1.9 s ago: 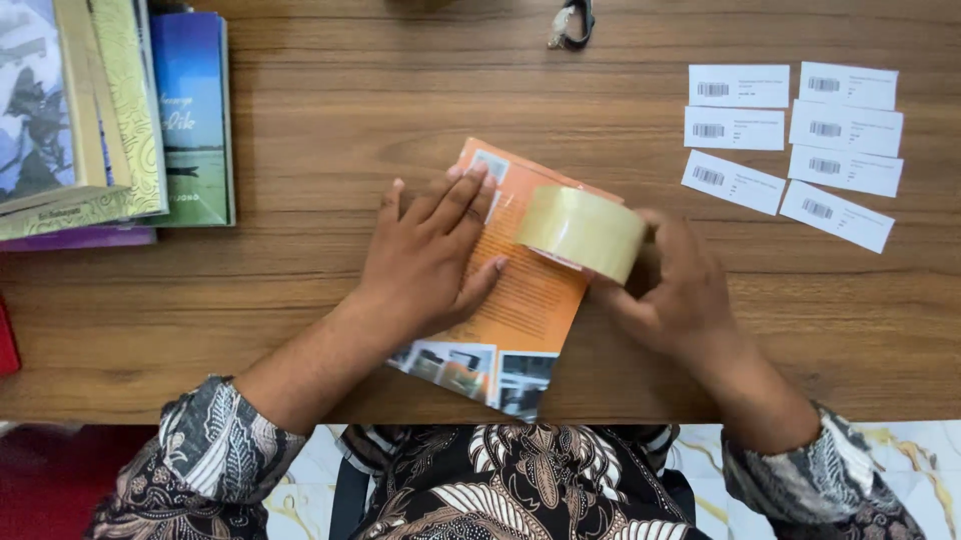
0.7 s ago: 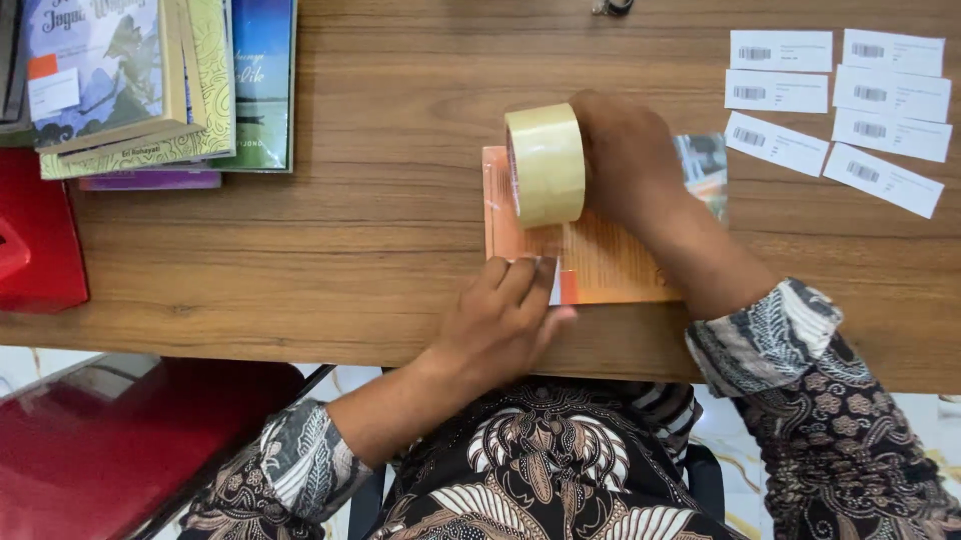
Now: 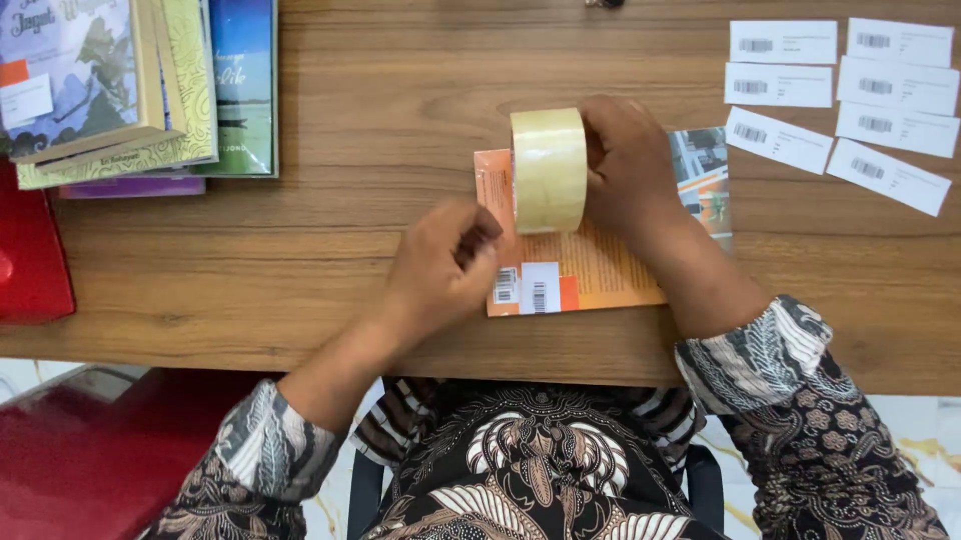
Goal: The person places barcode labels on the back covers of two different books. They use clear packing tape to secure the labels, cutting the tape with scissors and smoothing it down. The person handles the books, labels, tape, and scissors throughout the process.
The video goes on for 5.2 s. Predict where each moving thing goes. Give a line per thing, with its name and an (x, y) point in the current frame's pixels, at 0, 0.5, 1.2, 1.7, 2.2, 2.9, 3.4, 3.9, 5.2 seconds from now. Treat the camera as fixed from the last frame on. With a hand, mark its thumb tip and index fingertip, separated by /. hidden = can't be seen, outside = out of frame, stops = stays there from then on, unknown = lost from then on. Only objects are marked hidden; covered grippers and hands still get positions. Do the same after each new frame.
orange Tanah jadi Ruko book: (604, 222) (604, 222) (604, 222) (604, 222) (604, 222) (594, 229) (583, 253) stops
roll of clear packing tape: (548, 171) (560, 278) (560, 278) (560, 278) (560, 278) (520, 194) (484, 243) (493, 240) (429, 190)
black-handled scissors: (608, 3) (608, 3) outside outside (687, 117) (668, 261) (640, 268) (593, 270) (588, 272)
left hand: (484, 248)/(493, 244) (526, 50)/(515, 52) (548, 8)/(560, 0) outside (425, 100)/(423, 58) (518, 258)/(509, 190) (525, 235)/(504, 241) (522, 240)/(507, 244) (463, 198)/(463, 194)
right hand: (577, 152)/(597, 157) (580, 75)/(637, 8) (575, 27)/outside (598, 45)/(633, 14) (683, 186)/(685, 129) (660, 327)/(684, 248) (698, 294)/(659, 250) (629, 292)/(595, 252) (638, 301)/(611, 239)

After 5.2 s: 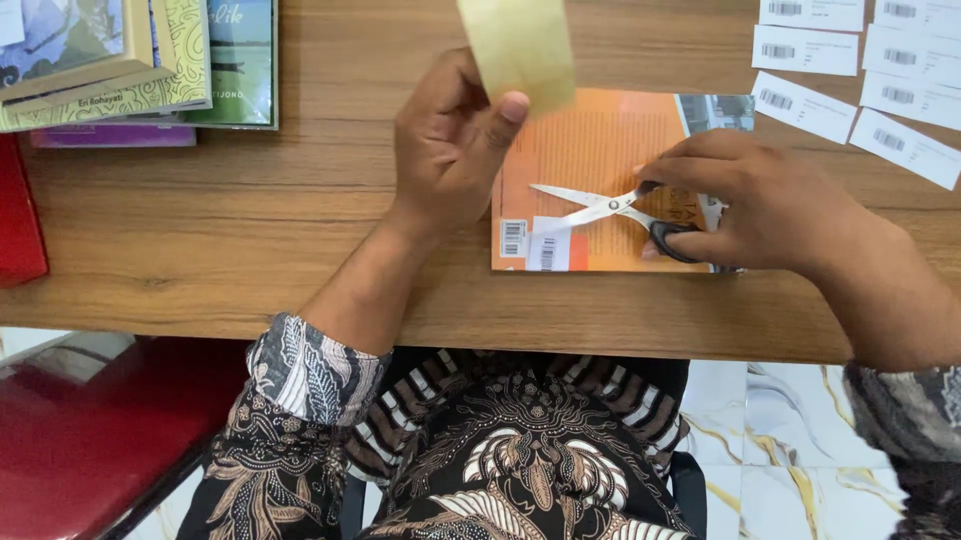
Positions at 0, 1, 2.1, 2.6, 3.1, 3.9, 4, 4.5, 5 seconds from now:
orange Tanah jadi Ruko book: (623, 181) (623, 181) (633, 194) (637, 187) (626, 184) (617, 189) (618, 167) (801, 68) (747, 56)
roll of clear packing tape: (518, 48) (450, 10) (438, 20) stops
black-handled scissors: (625, 208) outside outside stops
left hand: (516, 98)/(509, 100) (442, 76)/(479, 33) (553, 184)/(568, 152) (549, 185)/(560, 165) (540, 181)/(550, 162) (569, 298)/(562, 239) (564, 312)/(561, 227) (545, 186)/(575, 127) (573, 181)/(581, 155)
right hand: (667, 244)/(644, 176) (652, 40)/(679, 29) (553, 291)/(569, 205) (554, 282)/(577, 214) (549, 279)/(566, 210) (589, 287)/(585, 226) (605, 268)/(602, 230) (716, 283)/(753, 307) (729, 140)/(738, 135)

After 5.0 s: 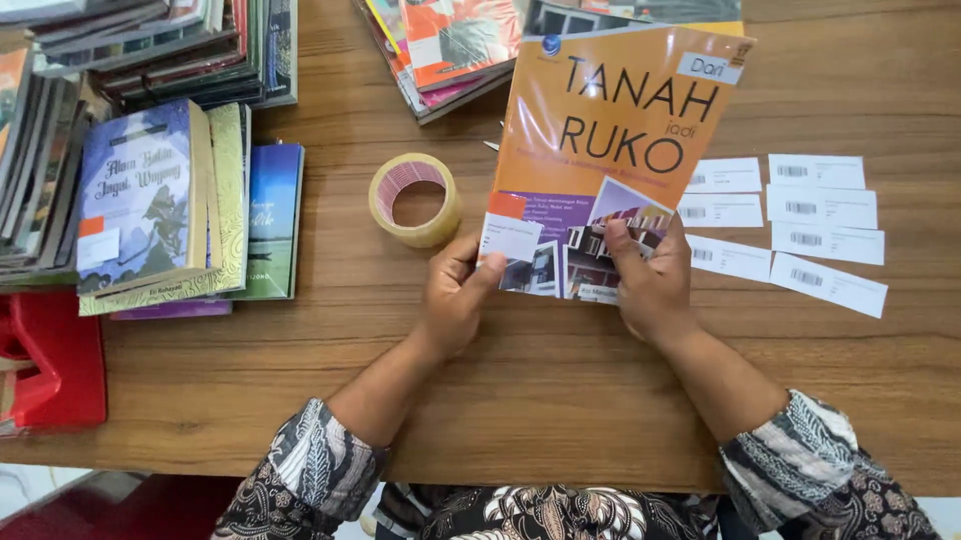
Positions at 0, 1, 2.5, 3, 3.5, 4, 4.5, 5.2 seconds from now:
orange Tanah jadi Ruko book: (608, 168) (582, 185) (578, 194) (581, 187) (572, 194) (582, 188) (575, 190) (399, 182)
left hand: (504, 250)/(511, 234) (478, 236)/(495, 212) (517, 286)/(483, 227) (524, 288)/(482, 221) (482, 273)/(479, 225) (509, 248)/(504, 226) (540, 255)/(522, 247) (277, 245)/(274, 232)
right hand: (621, 220)/(628, 217) (599, 224)/(606, 212) (588, 227)/(607, 202) (592, 224)/(610, 197) (592, 230)/(602, 212) (597, 219)/(611, 202) (584, 219)/(594, 192) (415, 246)/(410, 216)

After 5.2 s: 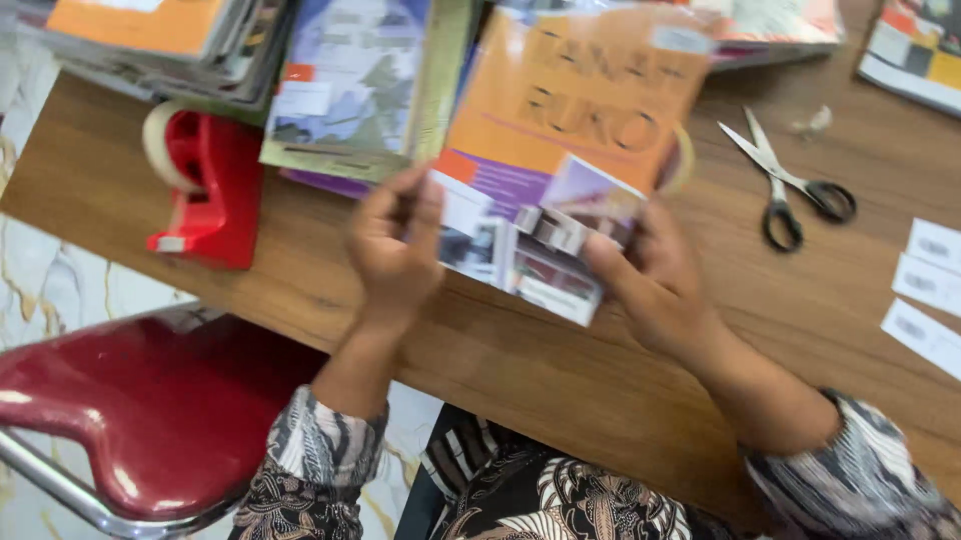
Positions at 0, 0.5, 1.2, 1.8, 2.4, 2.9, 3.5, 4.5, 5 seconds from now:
orange Tanah jadi Ruko book: (559, 150) (394, 19) (307, 82) (307, 82) (307, 82) (307, 82) (307, 82) hidden hidden
small red Bodetabek book: (766, 15) (766, 15) outside (784, 46) (702, 336) (704, 344) (703, 352) (697, 341) (694, 340)
left hand: (432, 187)/(431, 172) (302, 84)/(258, 52) (653, 94)/(642, 30) (665, 112)/(713, 83) (678, 273)/(691, 231) (664, 298)/(667, 251) (661, 253)/(687, 260) (647, 243)/(667, 243) (641, 244)/(664, 240)
right hand: (586, 240)/(587, 205) (415, 85)/(473, 8) (729, 34)/(731, 49) (775, 59)/(766, 73) (721, 388)/(773, 314) (720, 364)/(774, 325) (719, 383)/(774, 341) (758, 377)/(778, 342) (751, 368)/(775, 333)

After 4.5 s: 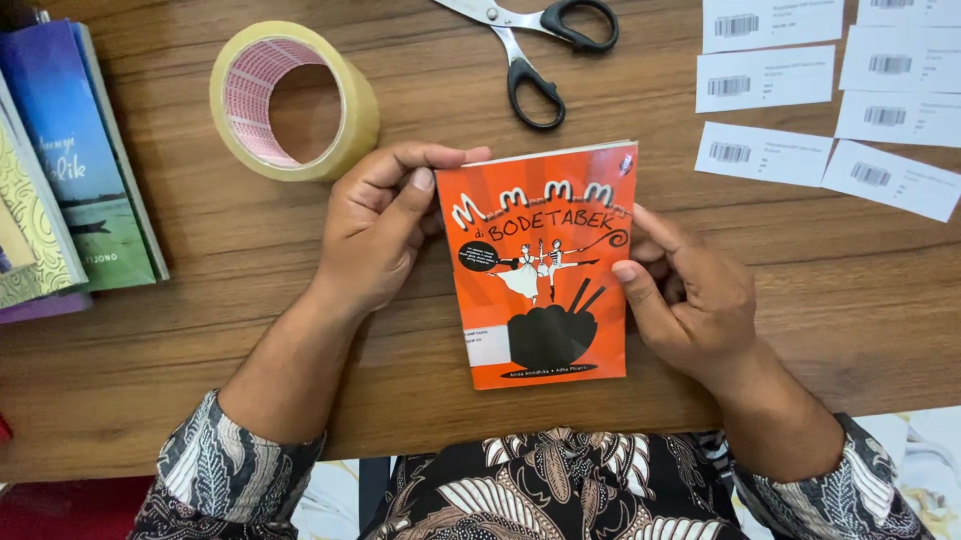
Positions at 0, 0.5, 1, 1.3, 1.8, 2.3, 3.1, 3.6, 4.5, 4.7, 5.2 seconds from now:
small red Bodetabek book: (541, 266) (539, 264) (542, 267) (541, 272) (547, 274) (528, 286) stops
left hand: (430, 172)/(461, 154) (426, 176)/(459, 150) (456, 216)/(462, 157) (463, 214)/(475, 174) (513, 241)/(491, 191) (590, 302)/(584, 263) (664, 284)/(668, 225) (664, 280)/(668, 225) (668, 278)/(662, 218) (666, 263)/(663, 207) (660, 271)/(655, 208)
right hand: (630, 264)/(640, 212) (619, 259)/(632, 207) (617, 256)/(626, 214) (606, 267)/(625, 219) (607, 287)/(620, 241) (607, 334)/(603, 289) (708, 250)/(689, 237) (702, 250)/(690, 238) (816, 184)/(826, 141) (870, 146)/(895, 115) (743, 195)/(786, 151)

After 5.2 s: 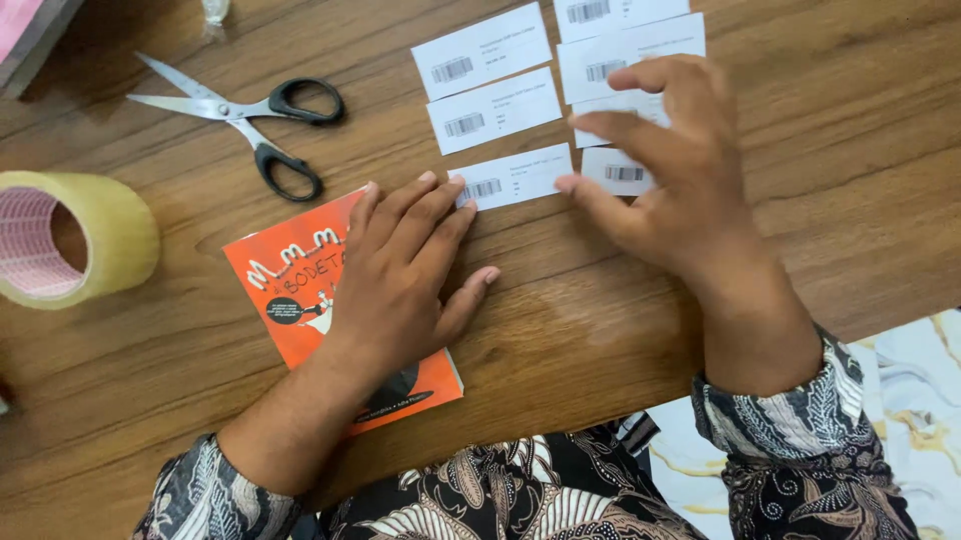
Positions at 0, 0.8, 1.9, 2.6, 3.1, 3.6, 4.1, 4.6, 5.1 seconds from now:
small red Bodetabek book: (342, 312) (342, 312) (342, 312) (370, 298) (312, 279) (316, 268) (306, 253) stops
white barcode label: (510, 177) (501, 193) (492, 226) (383, 331) (272, 321) (282, 339) (298, 341) (316, 317) (315, 324)
left hand: (496, 269)/(472, 207) (500, 261)/(471, 234) (482, 251)/(456, 171) (308, 306)/(300, 230) (334, 356)/(274, 314) (360, 319)/(311, 221) (361, 307)/(292, 210) (299, 306)/(288, 215) (387, 334)/(266, 201)
right hand: (556, 177)/(579, 125) (549, 197)/(569, 151) (554, 204)/(556, 188) (446, 280)/(438, 259) (363, 277)/(362, 250) (367, 309)/(381, 287) (391, 316)/(380, 284) (417, 301)/(393, 241) (413, 311)/(393, 250)

